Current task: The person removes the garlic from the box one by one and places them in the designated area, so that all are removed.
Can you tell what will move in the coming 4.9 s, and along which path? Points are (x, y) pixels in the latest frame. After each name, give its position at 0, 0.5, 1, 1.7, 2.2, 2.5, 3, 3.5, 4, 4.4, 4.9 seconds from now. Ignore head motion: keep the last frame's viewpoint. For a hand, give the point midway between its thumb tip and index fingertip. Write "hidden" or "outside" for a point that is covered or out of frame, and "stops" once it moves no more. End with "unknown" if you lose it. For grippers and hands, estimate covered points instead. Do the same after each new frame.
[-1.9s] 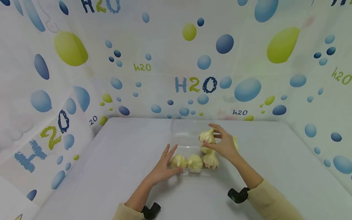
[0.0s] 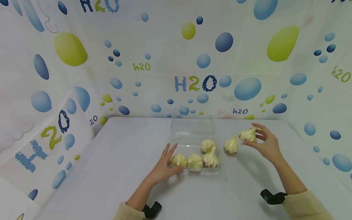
white garlic bulb: (248, 136) (250, 139) (248, 142) (244, 147) stops
right hand: (244, 133) (245, 135) (243, 139) (238, 143) (238, 141) (241, 140) (248, 137) (253, 137) (251, 134) (246, 133) (234, 132)

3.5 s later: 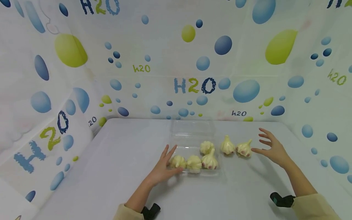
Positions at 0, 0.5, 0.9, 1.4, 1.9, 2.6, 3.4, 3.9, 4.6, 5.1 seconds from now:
right hand: (252, 138) (250, 136) (245, 135) (233, 134) (223, 135) (210, 137) (202, 141) (197, 143) (195, 143) (192, 145)

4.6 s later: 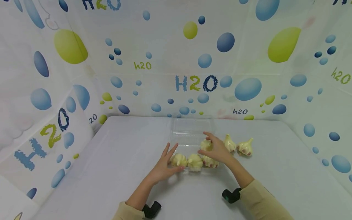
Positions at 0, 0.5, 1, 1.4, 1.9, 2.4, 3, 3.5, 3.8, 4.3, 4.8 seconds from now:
white garlic bulb: (206, 145) (204, 146) (202, 146) (201, 146) (201, 143) (203, 140) (210, 134) (220, 133) (227, 132) (240, 132) (250, 132)
right hand: (196, 142) (193, 144) (193, 144) (192, 143) (194, 139) (196, 136) (204, 130) (216, 128) (223, 128) (237, 127) (247, 128)

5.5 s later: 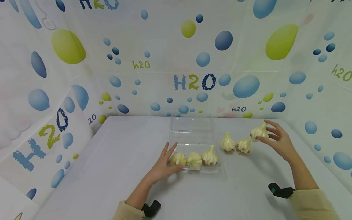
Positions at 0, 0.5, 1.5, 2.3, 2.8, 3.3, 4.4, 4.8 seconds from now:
white garlic bulb: (260, 133) (264, 137) (259, 145) stops
right hand: (257, 128) (261, 133) (255, 140) (253, 139) (254, 140) (253, 140) (260, 137) (262, 135)

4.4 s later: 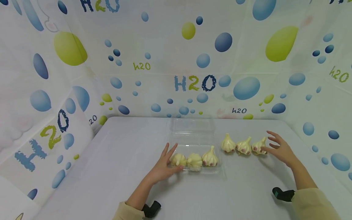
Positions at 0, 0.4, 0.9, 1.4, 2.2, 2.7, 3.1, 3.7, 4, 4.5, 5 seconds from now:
right hand: (260, 138) (262, 136) (257, 133) (242, 133) (217, 138) (205, 141) (197, 144) (186, 151) (181, 154) (176, 157) (173, 161)

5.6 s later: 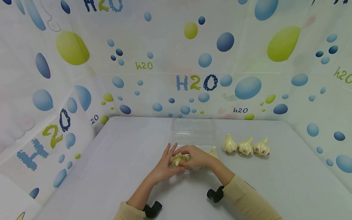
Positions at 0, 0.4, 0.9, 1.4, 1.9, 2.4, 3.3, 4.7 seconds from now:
white garlic bulb: (179, 160) (179, 160) (180, 159) (182, 157) (186, 153) (190, 150) (208, 143) (235, 136)
right hand: (172, 161) (170, 162) (171, 162) (177, 156) (182, 152) (186, 149) (203, 139) (232, 134)

